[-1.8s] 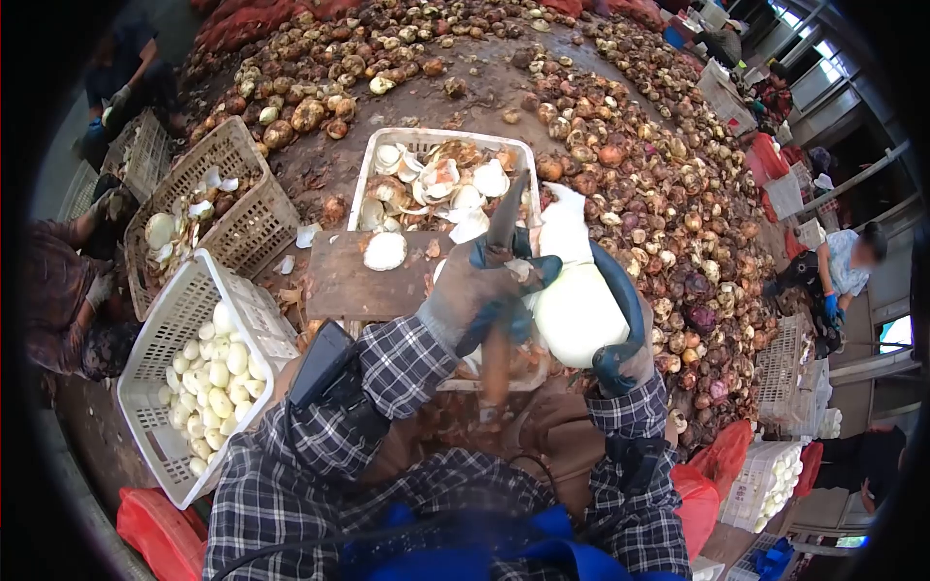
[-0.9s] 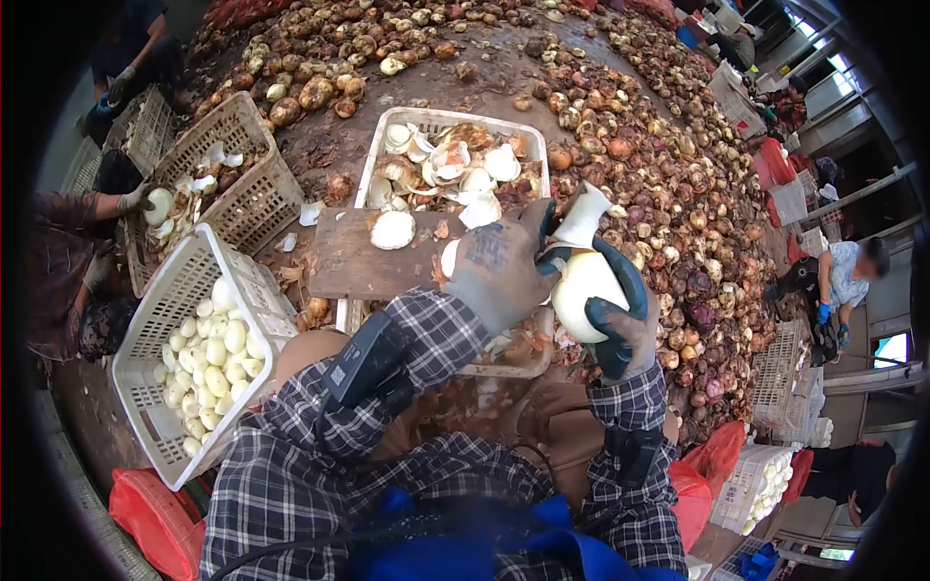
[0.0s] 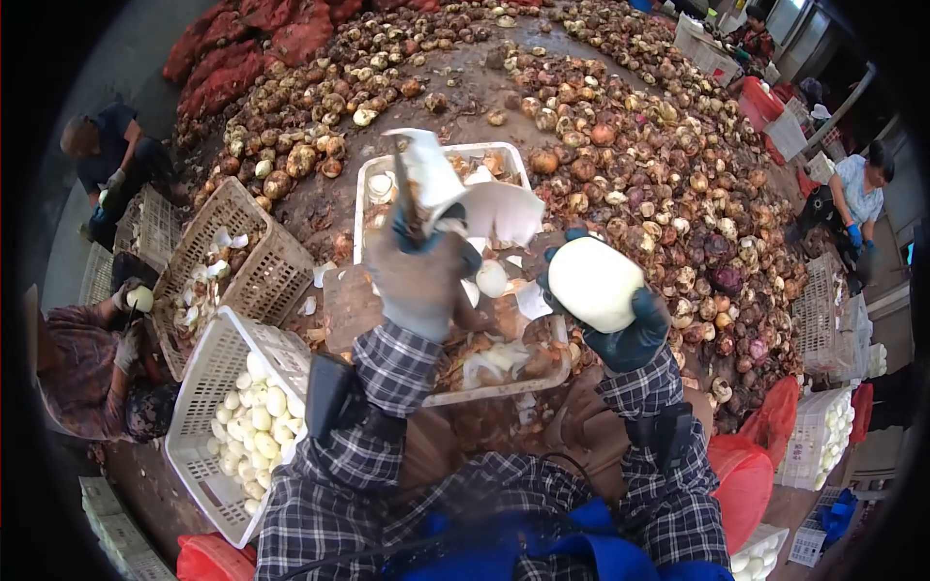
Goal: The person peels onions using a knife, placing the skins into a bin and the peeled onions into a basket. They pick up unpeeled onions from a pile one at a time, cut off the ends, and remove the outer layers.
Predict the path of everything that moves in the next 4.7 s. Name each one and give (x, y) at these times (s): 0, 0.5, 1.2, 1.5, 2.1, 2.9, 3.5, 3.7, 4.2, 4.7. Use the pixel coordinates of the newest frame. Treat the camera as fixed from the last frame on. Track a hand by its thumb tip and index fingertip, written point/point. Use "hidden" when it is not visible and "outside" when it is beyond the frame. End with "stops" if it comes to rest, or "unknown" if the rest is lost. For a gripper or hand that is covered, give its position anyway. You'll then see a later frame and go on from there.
knife with wooden handle: (408, 211) (433, 259) (445, 242) (449, 247) (453, 257) (444, 268) (451, 259) (453, 264) (508, 283) (502, 287)
white peeled onion: (596, 283) (730, 295) hidden hidden hidden hidden hidden hidden hidden hidden
large reddish-brown onion: hidden hidden (640, 282) (640, 282) (629, 282) (595, 247) (596, 253) (613, 257) (667, 244) (567, 266)
white outer onion layer: (497, 212) (538, 298) (538, 298) (538, 298) (538, 298) (538, 298) (538, 298) (538, 298) (533, 291) (600, 376)
left hand: (452, 227)/(447, 209) (456, 224)/(460, 229) (467, 218)/(460, 203) (474, 232)/(463, 224) (473, 257)/(466, 259) (461, 275)/(448, 260) (465, 274)/(451, 264) (468, 274)/(452, 261) (515, 288)/(522, 279) (502, 298)/(498, 289)
right hand: (645, 294)/(580, 239) (789, 322)/(740, 252) (758, 418)/(764, 413) (650, 309)/(666, 304) (623, 285)/(648, 294) (609, 243)/(606, 246) (594, 244)/(608, 237) (631, 254)/(619, 248) (696, 243)/(670, 230) (569, 251)/(566, 235)

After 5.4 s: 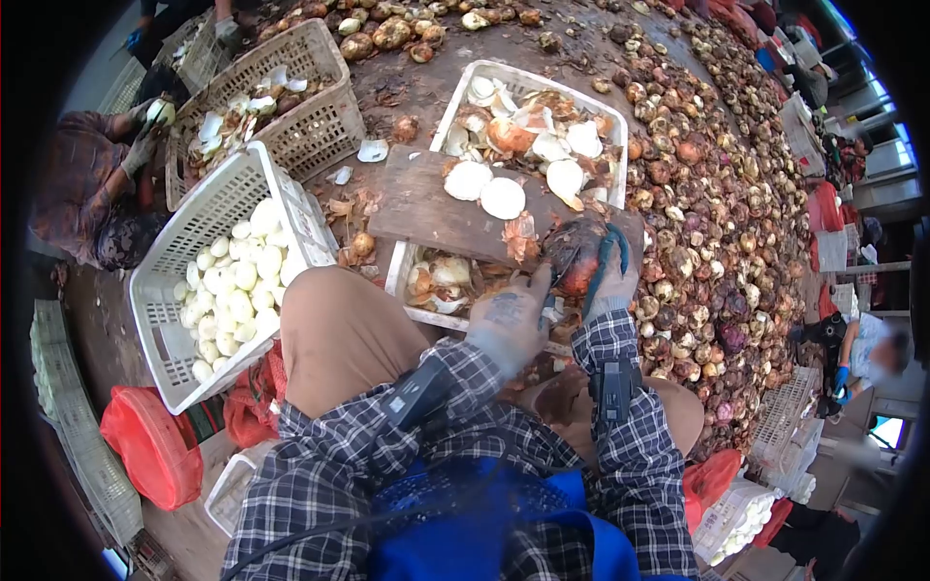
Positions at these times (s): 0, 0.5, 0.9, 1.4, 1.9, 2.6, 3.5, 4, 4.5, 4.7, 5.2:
knife with wooden handle: (541, 276) (517, 268) (533, 270) (546, 259) (511, 284) (542, 265) (544, 261) (551, 243) (552, 231) (543, 217) (515, 175)
large reddish-brown onion: (577, 257) (559, 255) (569, 260) (579, 257) (571, 265) (567, 259) (575, 251) (584, 229) (583, 220) (585, 222) (578, 239)
left hand: (540, 318)/(539, 267) (521, 289)/(504, 268) (533, 295)/(519, 276) (548, 313)/(537, 274) (519, 317)/(508, 280) (543, 317)/(527, 289) (537, 314)/(527, 293) (549, 290)/(537, 269) (553, 278)/(537, 262) (549, 264)/(532, 248) (527, 202)/(503, 186)
right hand: (611, 239)/(607, 227) (592, 228)/(595, 211) (604, 230)/(601, 218) (587, 242)/(605, 223) (602, 233)/(605, 218) (592, 232)/(598, 220) (598, 206)/(594, 204) (575, 220)/(604, 197) (587, 186)/(586, 180) (592, 197)/(590, 183) (581, 225)/(584, 191)

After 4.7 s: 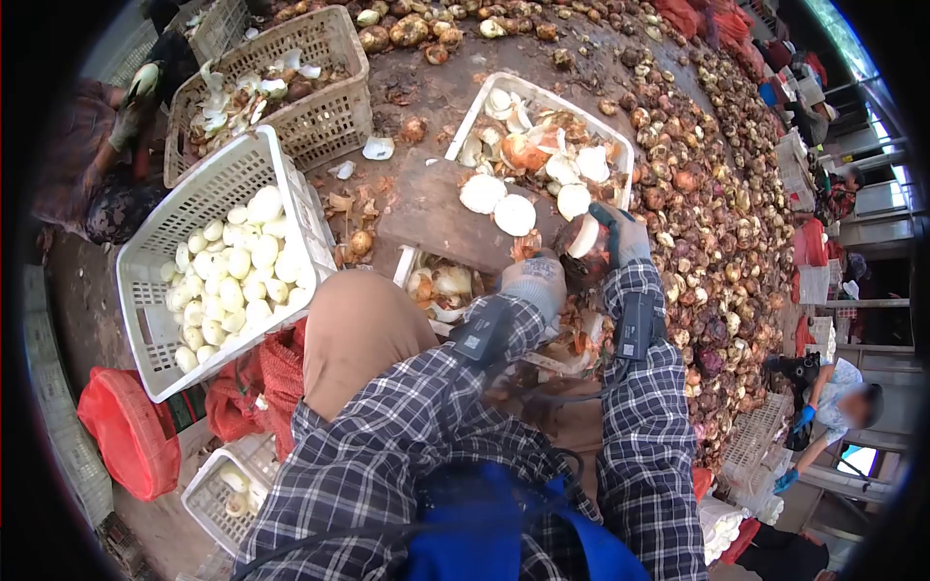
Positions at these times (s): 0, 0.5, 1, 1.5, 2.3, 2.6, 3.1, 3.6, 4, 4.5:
knife with wooden handle: (553, 237) (533, 195) (548, 211) (526, 188) (547, 269) (548, 270) (550, 262) (554, 271) (549, 274) (554, 248)
large reddish-brown onion: (587, 244) (585, 263) (585, 259) (587, 283) (577, 270) (577, 272) (575, 271) (574, 270) (576, 268) (583, 270)
left hand: (553, 284)/(537, 266) (543, 223)/(519, 204) (557, 233)/(541, 210) (545, 214)/(519, 191) (537, 316)/(526, 287) (532, 316)/(525, 292) (532, 305)/(524, 283) (527, 305)/(519, 281) (519, 302)/(508, 286) (539, 288)/(532, 261)
right hand: (597, 221)/(597, 207) (591, 250)/(596, 218) (584, 266)/(602, 225) (580, 301)/(611, 254) (552, 303)/(605, 239) (551, 296)/(602, 242) (548, 298)/(601, 242) (553, 300)/(600, 237) (567, 297)/(599, 239) (571, 296)/(605, 240)

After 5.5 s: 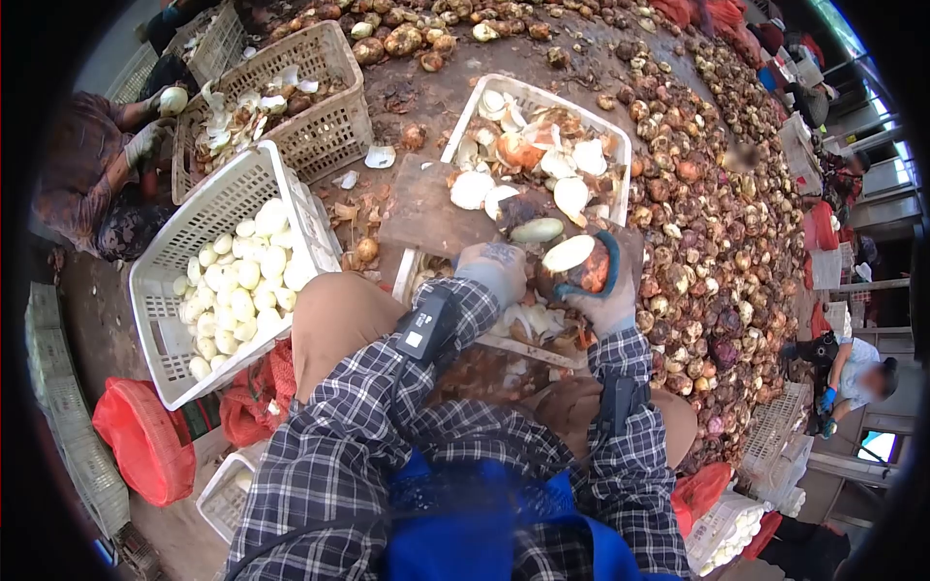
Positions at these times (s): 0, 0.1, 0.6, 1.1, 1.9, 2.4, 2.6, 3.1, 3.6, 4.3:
knife with wooden handle: (526, 250) (526, 260) (568, 246) (636, 218) (588, 204) (601, 215) (605, 227) (578, 294) (557, 297) (565, 295)
large reddish-brown onion: (577, 266) (586, 265) (612, 254) (616, 272) (645, 282) (633, 294) (638, 300) (630, 301) (604, 296) (598, 297)
left hand: (519, 280)/(508, 266) (520, 286)/(505, 273) (572, 271)/(570, 235) (628, 257)/(624, 241) (606, 265)/(601, 240) (618, 265)/(610, 247) (604, 287)/(600, 239) (552, 333)/(561, 292) (539, 324)/(542, 297) (549, 319)/(545, 299)
right hand: (560, 293)/(602, 236) (581, 277)/(612, 237) (600, 266)/(624, 244) (619, 274)/(632, 255) (686, 307)/(659, 267) (679, 332)/(647, 279) (683, 343)/(648, 281) (615, 321)/(648, 282) (582, 313)/(623, 280) (573, 323)/(625, 280)

